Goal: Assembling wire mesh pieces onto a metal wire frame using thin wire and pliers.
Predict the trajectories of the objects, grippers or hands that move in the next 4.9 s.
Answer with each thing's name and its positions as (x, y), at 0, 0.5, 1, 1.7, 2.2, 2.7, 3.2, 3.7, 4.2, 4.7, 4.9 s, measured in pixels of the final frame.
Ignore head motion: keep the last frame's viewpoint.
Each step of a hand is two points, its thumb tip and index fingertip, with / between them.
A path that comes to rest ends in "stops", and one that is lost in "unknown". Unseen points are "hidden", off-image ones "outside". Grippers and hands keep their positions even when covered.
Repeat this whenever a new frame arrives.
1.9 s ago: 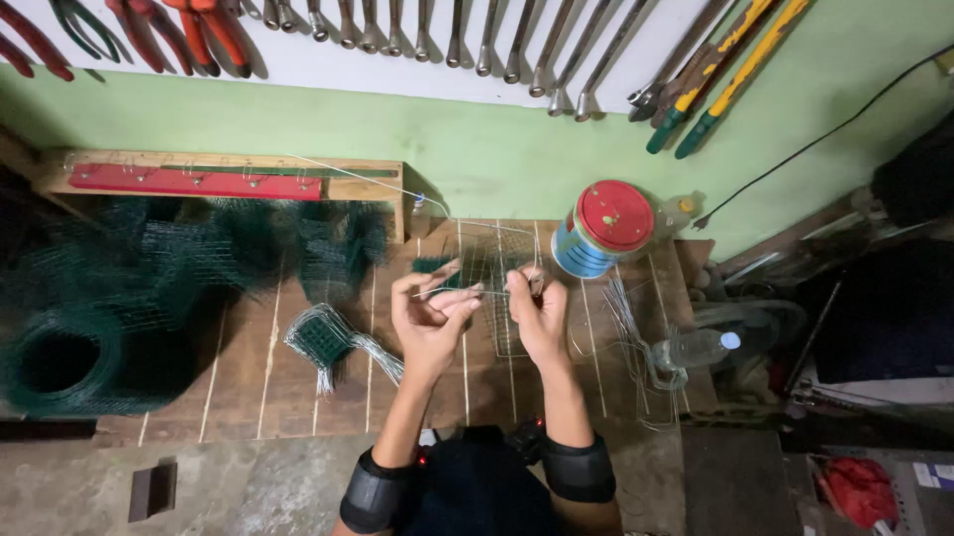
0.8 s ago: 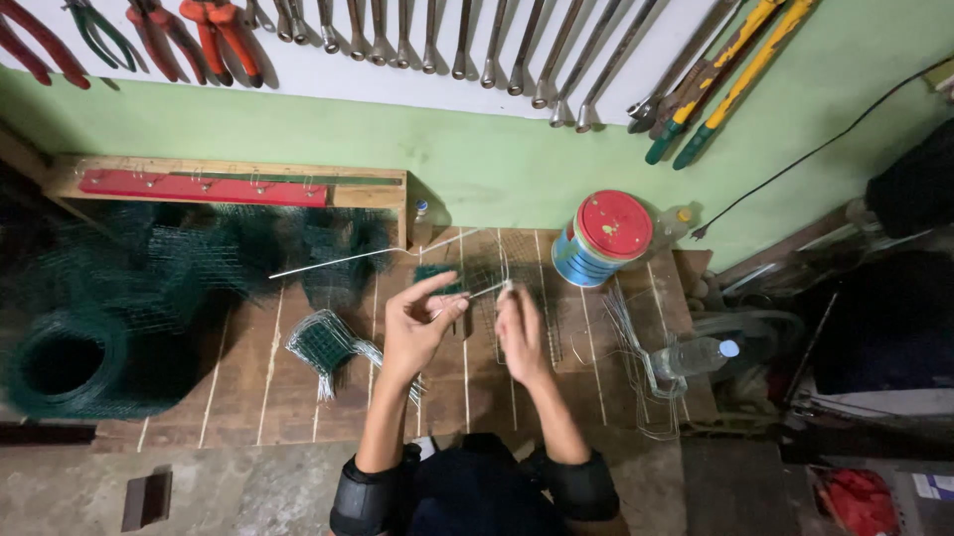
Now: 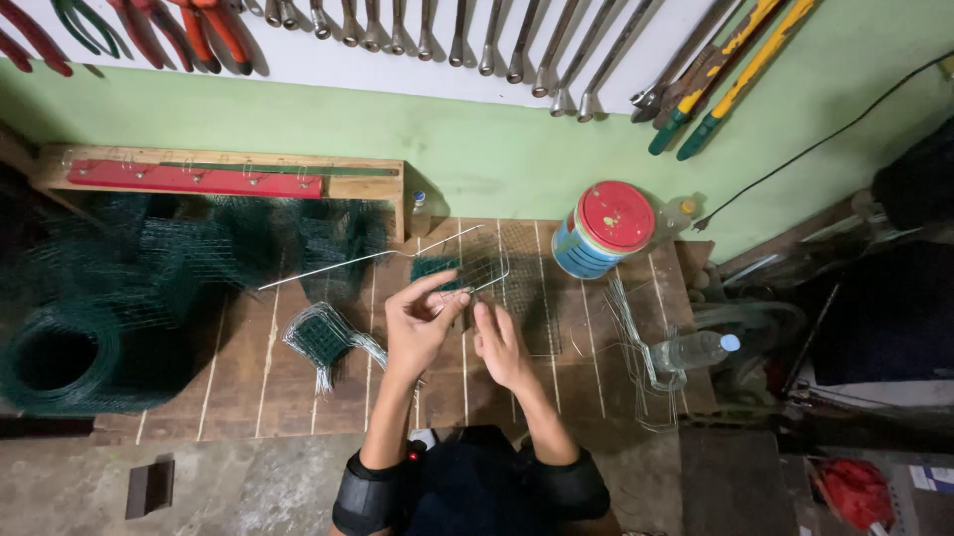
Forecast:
bent wire frame with mesh piece: (467, 264) (469, 264) (471, 261) (480, 269) (469, 263) (475, 281) (457, 270) (453, 267) (473, 288) (473, 267) (473, 266)
small red-handled pliers: (479, 310) (481, 329) (495, 302) (512, 309) (486, 311) (483, 312) (479, 313) (473, 315) (481, 312) stops
left hand: (462, 301)/(455, 273) (466, 298)/(458, 273) (467, 300)/(460, 271) (471, 314)/(468, 276) (463, 307)/(457, 276) (456, 322)/(464, 290) (451, 312)/(446, 281) (443, 313)/(440, 274) (456, 328)/(464, 292) (462, 304)/(463, 279) (467, 300)/(464, 273)
right hand: (480, 305)/(472, 319) (488, 302)/(477, 326) (483, 297)/(487, 281) (488, 307)/(499, 290) (479, 311)/(482, 305) (476, 325)/(486, 298) (467, 311)/(472, 307) (466, 314)/(470, 301) (472, 328)/(469, 309) (483, 304)/(479, 311) (484, 305)/(474, 310)

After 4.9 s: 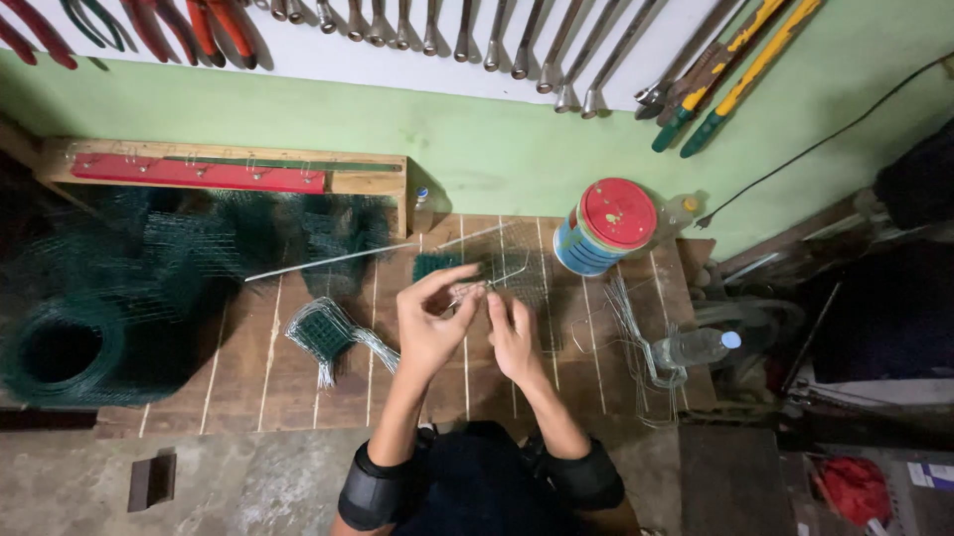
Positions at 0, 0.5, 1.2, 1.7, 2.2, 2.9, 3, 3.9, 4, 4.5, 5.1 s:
bent wire frame with mesh piece: (483, 259) (486, 254) (484, 251) (501, 266) (511, 269) (520, 274) (521, 275) (515, 266) (513, 266) (505, 265) (498, 268)
small red-handled pliers: (496, 304) (503, 301) (502, 299) (544, 294) (556, 299) (561, 308) (561, 310) (555, 305) (553, 304) (538, 310) (530, 310)
left hand: (477, 293)/(475, 266) (483, 296)/(477, 263) (480, 294)/(473, 264) (497, 303)/(488, 272) (478, 311)/(479, 275) (493, 316)/(490, 285) (490, 308)/(488, 290) (489, 307)/(483, 274) (490, 309)/(482, 275) (478, 291)/(468, 272) (467, 294)/(458, 272)
right hand: (492, 298)/(482, 303) (499, 300)/(496, 291) (498, 307)/(492, 293) (524, 286)/(525, 298) (540, 291)/(531, 305) (544, 299)/(535, 310) (544, 300)/(535, 310) (539, 294)/(532, 307) (539, 292)/(534, 308) (522, 297)/(518, 309) (514, 297)/(516, 318)

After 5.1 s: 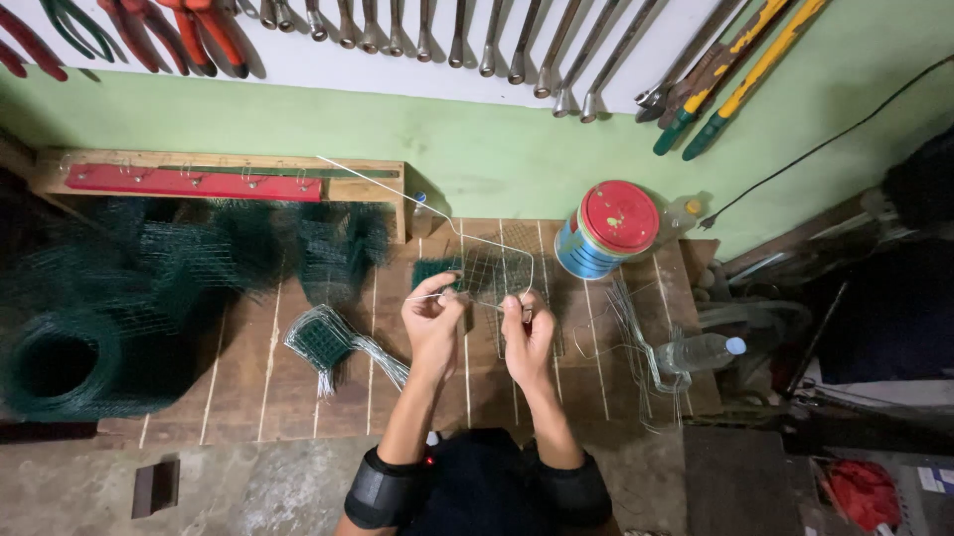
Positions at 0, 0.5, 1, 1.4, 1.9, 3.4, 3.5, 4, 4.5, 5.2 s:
bent wire frame with mesh piece: (495, 271) (502, 270) (521, 265) (524, 273) (541, 270) (536, 271) (535, 273) stops
small red-handled pliers: (528, 313) (537, 309) (561, 308) (565, 311) (577, 310) (571, 315) (570, 316) (567, 318) (568, 330) (568, 315)
left hand: (464, 298)/(455, 276) (467, 296)/(465, 275) (494, 296)/(487, 270) (496, 297)/(491, 286) (522, 309)/(484, 262) (527, 304)/(523, 295) (525, 303)/(515, 298) (519, 305)/(506, 282) (520, 304)/(506, 288) (528, 310)/(515, 297)
right hand: (511, 299)/(514, 321) (520, 297)/(521, 317) (545, 293)/(539, 306) (548, 297)/(542, 311) (562, 295)/(553, 312) (555, 299)/(559, 322) (553, 300)/(556, 323) (543, 307)/(539, 312) (535, 323)/(539, 313) (542, 310)/(541, 310)

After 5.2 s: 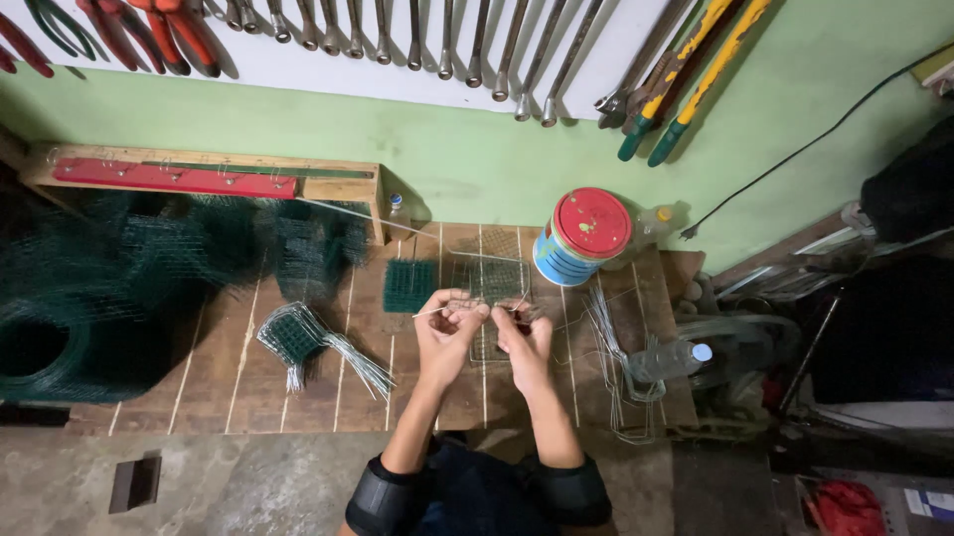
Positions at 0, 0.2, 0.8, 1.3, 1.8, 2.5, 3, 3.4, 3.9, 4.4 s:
bent wire frame with mesh piece: (484, 278) (489, 283) (490, 276) (500, 322) (489, 292) (492, 275) (476, 273) (468, 274) (466, 274) (475, 270)
small red-handled pliers: (523, 317) (526, 315) (540, 324) (545, 321) (541, 311) (541, 318) (530, 321) stops
left hand: (482, 311)/(469, 297) (486, 311)/(473, 301) (481, 308)/(475, 285) (472, 330)/(472, 278) (454, 291)/(441, 256) (501, 315)/(493, 279) (488, 314)/(475, 279) (475, 299)/(464, 280) (469, 303)/(458, 278) (490, 308)/(481, 274)
right hand: (497, 312)/(497, 311) (500, 310)/(505, 307) (533, 301)/(520, 301) (536, 300)/(519, 292) (513, 310)/(512, 308) (524, 298)/(520, 301) (517, 301)/(502, 298) (500, 301)/(489, 298) (499, 300)/(489, 299) (509, 299)/(495, 299)

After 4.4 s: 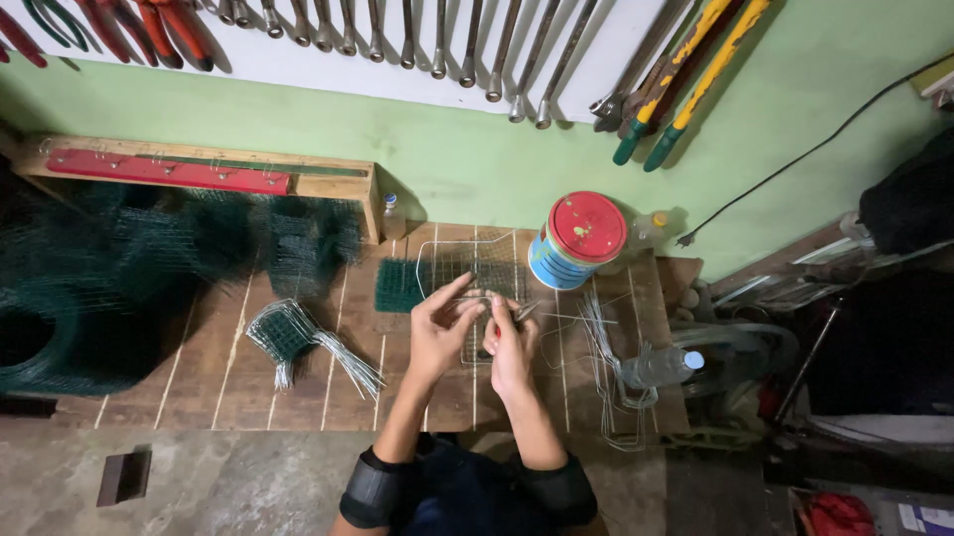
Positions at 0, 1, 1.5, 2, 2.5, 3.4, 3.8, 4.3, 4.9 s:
bent wire frame with mesh piece: (465, 270) (466, 273) (470, 272) (484, 272) stops
small red-handled pliers: (514, 317) (517, 320) (519, 321) (540, 317) stops
left hand: (479, 308)/(471, 274) (474, 304)/(468, 279) (479, 304)/(473, 278) (477, 312)/(472, 278) (475, 316)/(468, 281) (468, 317)/(464, 280) (469, 318)/(465, 286) (466, 313)/(464, 300) (460, 312)/(463, 286)
right hand: (499, 300)/(485, 299) (498, 305)/(489, 299) (500, 305)/(491, 300) (523, 300)/(510, 298) stops

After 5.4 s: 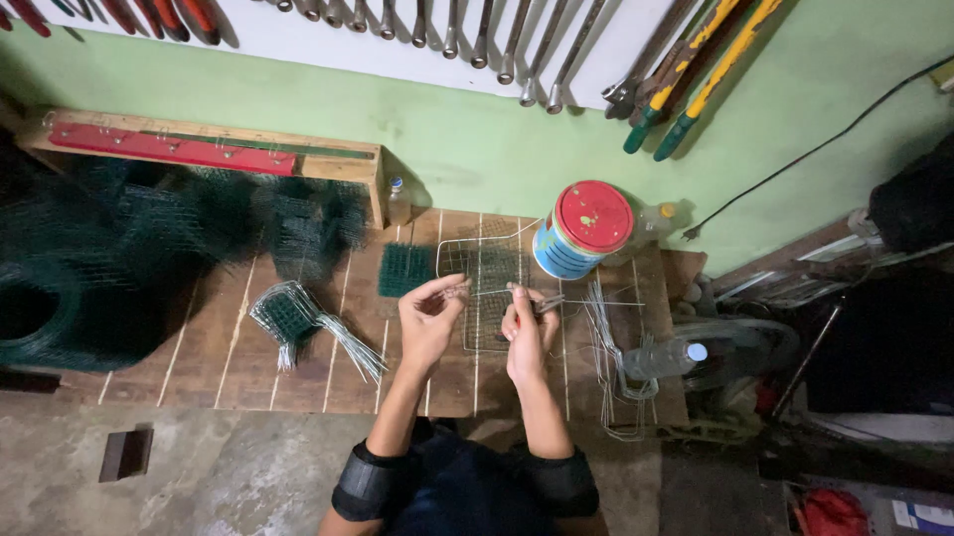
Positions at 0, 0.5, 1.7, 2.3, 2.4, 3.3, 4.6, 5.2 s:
bent wire frame with mesh piece: (480, 266) (478, 266) (464, 294) (455, 302) (454, 301) (452, 304) (458, 296) (435, 272)
small red-handled pliers: (540, 308) (536, 306) (511, 307) (503, 312) (502, 312) (497, 311) (507, 309) (482, 295)
left hand: (460, 299)/(462, 277) (463, 298)/(459, 274) (436, 275)/(436, 267) (438, 275)/(433, 274) (438, 274)/(430, 277) (428, 272)/(426, 271) (424, 282)/(430, 271) (402, 293)/(401, 271)
right hand: (520, 289)/(508, 289) (516, 289)/(502, 288) (491, 297)/(483, 299) (472, 309)/(481, 311) (471, 310)/(479, 311) (466, 309)/(474, 309) (479, 301)/(483, 297) (471, 296)/(474, 269)

